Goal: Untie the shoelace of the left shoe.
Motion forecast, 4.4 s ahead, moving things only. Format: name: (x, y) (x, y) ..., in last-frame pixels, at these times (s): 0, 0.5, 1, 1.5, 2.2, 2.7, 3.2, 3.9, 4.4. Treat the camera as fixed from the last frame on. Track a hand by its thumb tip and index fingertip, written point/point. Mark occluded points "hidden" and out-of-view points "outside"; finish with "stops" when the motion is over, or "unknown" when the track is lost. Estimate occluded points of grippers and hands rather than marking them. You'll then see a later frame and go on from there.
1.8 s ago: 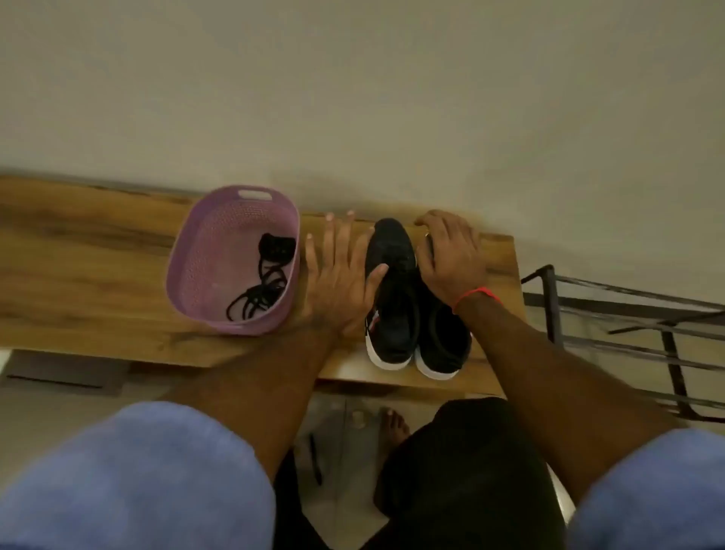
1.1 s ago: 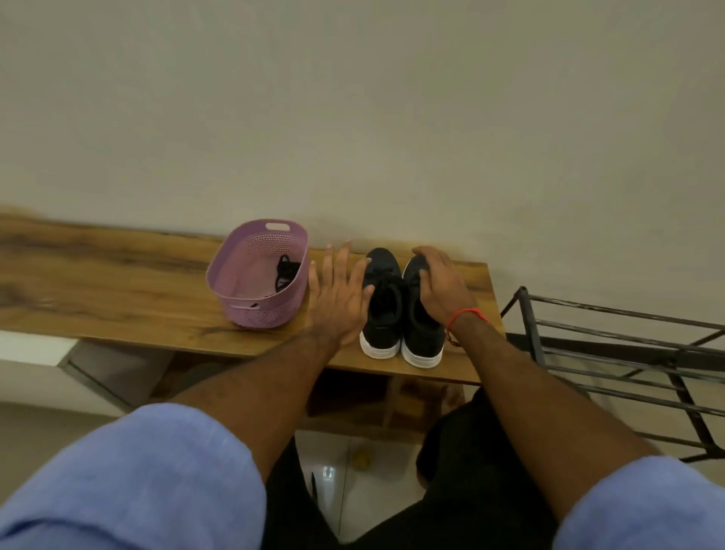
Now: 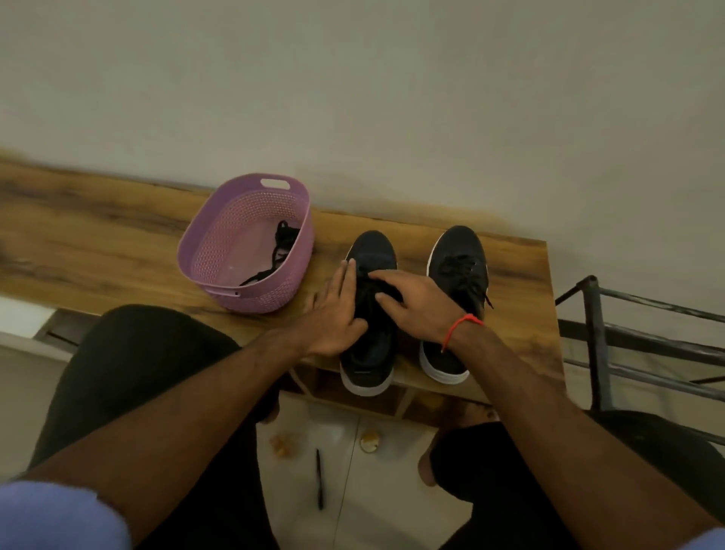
black shoelace: (369, 288) (374, 293) (377, 292) (384, 289) (379, 290) (405, 273) (382, 290) (371, 284) (386, 282)
left hand: (365, 322)/(353, 260) (367, 312)/(361, 271) (342, 278)/(350, 256) (368, 331)/(341, 254) (363, 332)/(337, 256) (356, 338)/(340, 264) (372, 290)/(378, 279) (374, 303)/(374, 281) (381, 335)/(347, 255)
right hand: (377, 295)/(369, 271) (380, 287)/(380, 288) (383, 262)/(384, 263) (405, 252)/(400, 249) (382, 282)/(383, 283) (469, 211)/(470, 215) (385, 284)/(381, 282) (370, 268)/(376, 267) (410, 248)/(409, 236)

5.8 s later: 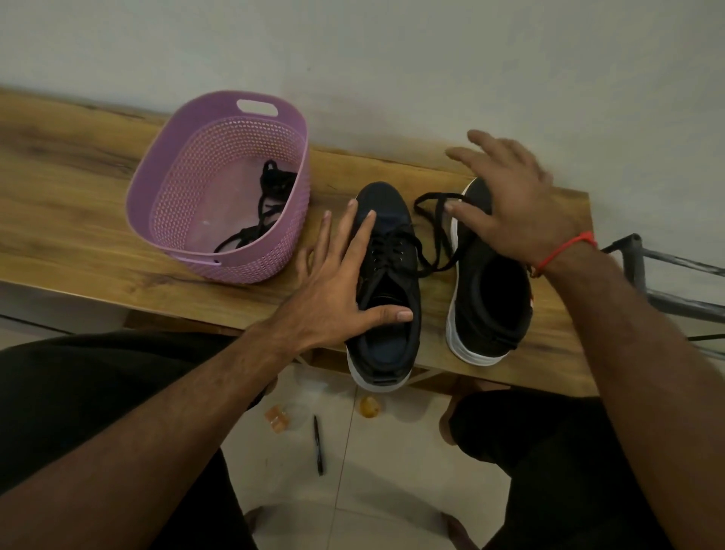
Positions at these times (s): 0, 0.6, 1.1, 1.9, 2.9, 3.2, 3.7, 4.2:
black shoelace: (409, 249) (388, 255) (392, 257) (392, 259) (395, 260) (396, 260) (396, 263) (393, 257)
left hand: (410, 312)/(372, 211) (386, 261)/(386, 253) (388, 270)/(390, 259) (387, 268)/(379, 255) (387, 264)/(389, 257) (387, 270)/(391, 264) (386, 271)/(383, 266) (381, 259)/(380, 258)
right hand: (452, 205)/(450, 160) (387, 268)/(394, 258) (393, 261)/(398, 262) (392, 267)/(399, 261) (398, 267)/(402, 262) (400, 267)/(402, 261) (398, 273)/(403, 267) (409, 260)/(404, 256)

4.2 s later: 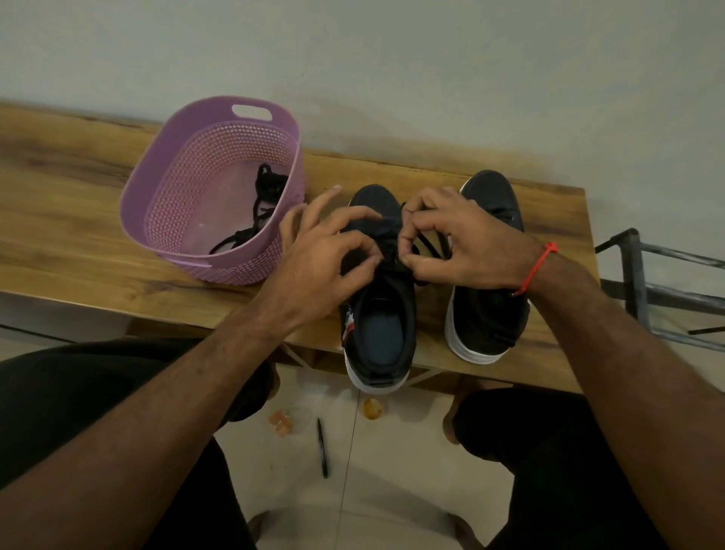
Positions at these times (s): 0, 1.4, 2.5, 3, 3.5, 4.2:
black sneaker with white sole: (377, 290) (374, 296) (376, 294) (373, 292) (373, 292) (365, 279)
black shoelace: (390, 257) (387, 262) (388, 255) (378, 239) (379, 224) (378, 210)
left hand: (378, 260)/(377, 259) (381, 267)/(387, 263) (384, 258)/(385, 256) (323, 175)/(379, 214) (314, 163)/(356, 207) (302, 151)/(359, 159)
right hand: (405, 261)/(400, 257) (390, 268)/(387, 263) (393, 266)/(394, 261) (442, 211)/(434, 218) (390, 235)/(397, 249) (398, 220)/(400, 183)

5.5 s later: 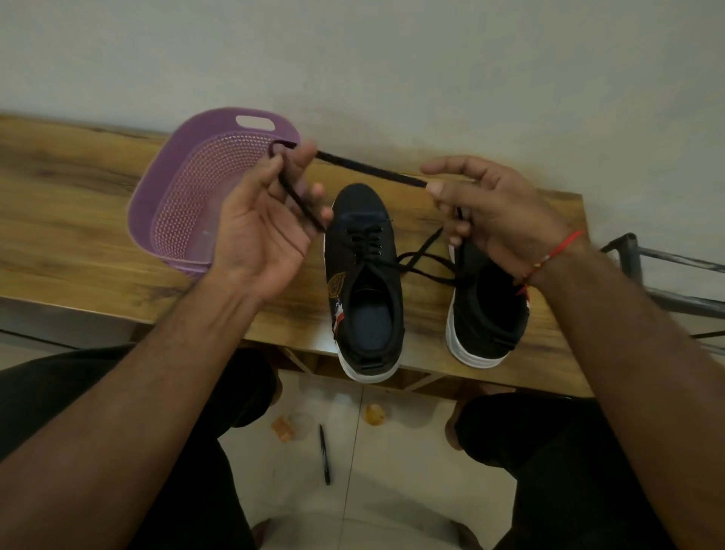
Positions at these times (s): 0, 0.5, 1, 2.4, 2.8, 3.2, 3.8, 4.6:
black sneaker with white sole: (364, 284) (364, 284) (365, 284) (370, 294) (369, 295) (370, 294) (371, 297) (370, 291)
black shoelace: (368, 215) (351, 226) (372, 251) (375, 256) (376, 264) (379, 263) (374, 264) (376, 253)
left hand: (288, 162)/(297, 149) (336, 187)/(328, 175) (372, 272)/(351, 212) (363, 235)/(323, 236) (373, 267)/(361, 261) (374, 267)/(374, 262) (366, 275)/(367, 272) (359, 257)/(362, 258)
right hand: (430, 192)/(423, 175) (400, 238)/(395, 233) (402, 250)/(407, 252) (455, 176)/(461, 146) (382, 279)/(380, 267) (383, 275)/(385, 269) (375, 283)/(381, 277) (395, 265)/(396, 263)

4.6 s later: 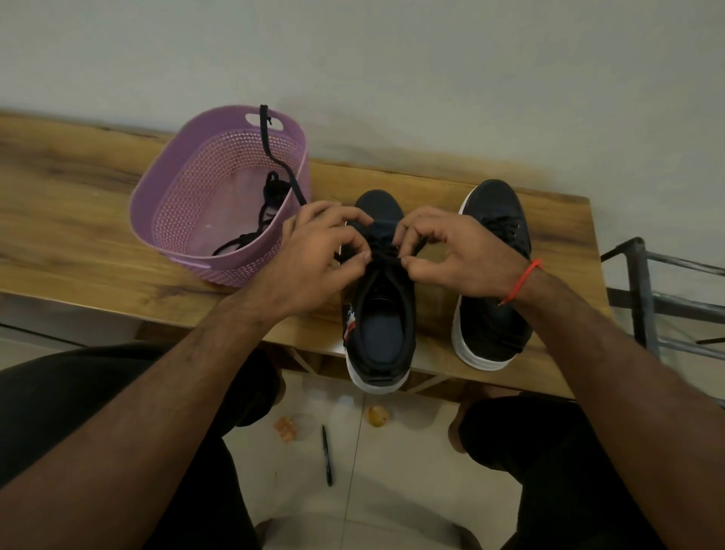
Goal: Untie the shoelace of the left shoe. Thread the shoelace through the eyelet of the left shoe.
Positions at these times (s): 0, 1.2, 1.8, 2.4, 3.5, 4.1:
black sneaker with white sole: (378, 291) (393, 293) stops
left hand: (368, 257)/(370, 258) (389, 243)/(322, 142) (360, 291)/(347, 184) (388, 276)/(389, 243) (391, 266)/(393, 257) (392, 273)/(390, 258)
right hand: (403, 266)/(405, 264) (420, 214)/(433, 155) (412, 285)/(401, 195) (394, 265)/(410, 259) (401, 266)/(413, 273) (400, 266)/(411, 270)

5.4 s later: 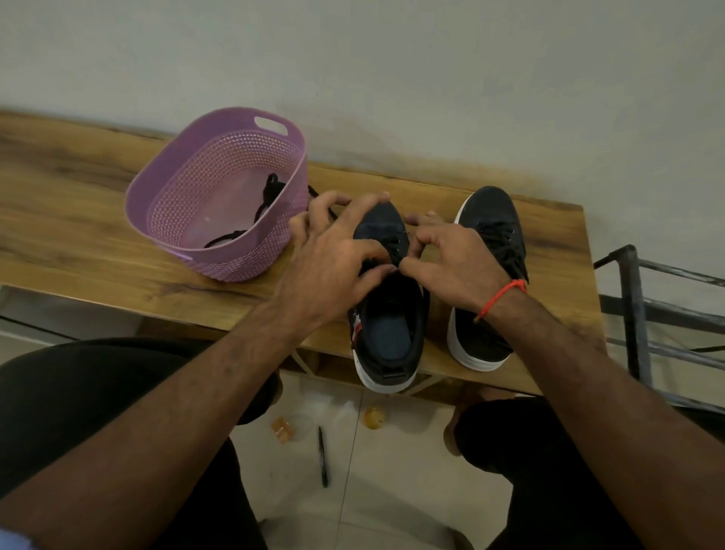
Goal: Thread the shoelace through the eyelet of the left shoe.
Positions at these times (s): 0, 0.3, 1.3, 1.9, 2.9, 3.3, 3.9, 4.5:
black shoelace: (395, 259) (396, 257) (393, 258) (390, 260) (373, 261) (384, 254) (375, 257) (373, 260)
left hand: (392, 275)/(382, 263) (394, 283)/(385, 267) (387, 278)/(381, 269) (387, 279)/(381, 210) (374, 282)/(361, 274) (372, 279)/(363, 278) stops
right hand: (401, 267)/(407, 269) (401, 268)/(407, 270) (398, 267)/(407, 269) (399, 270)/(403, 261) (377, 279)/(384, 259) (406, 244)/(417, 242) (383, 277)/(393, 263) (375, 281)/(386, 267)

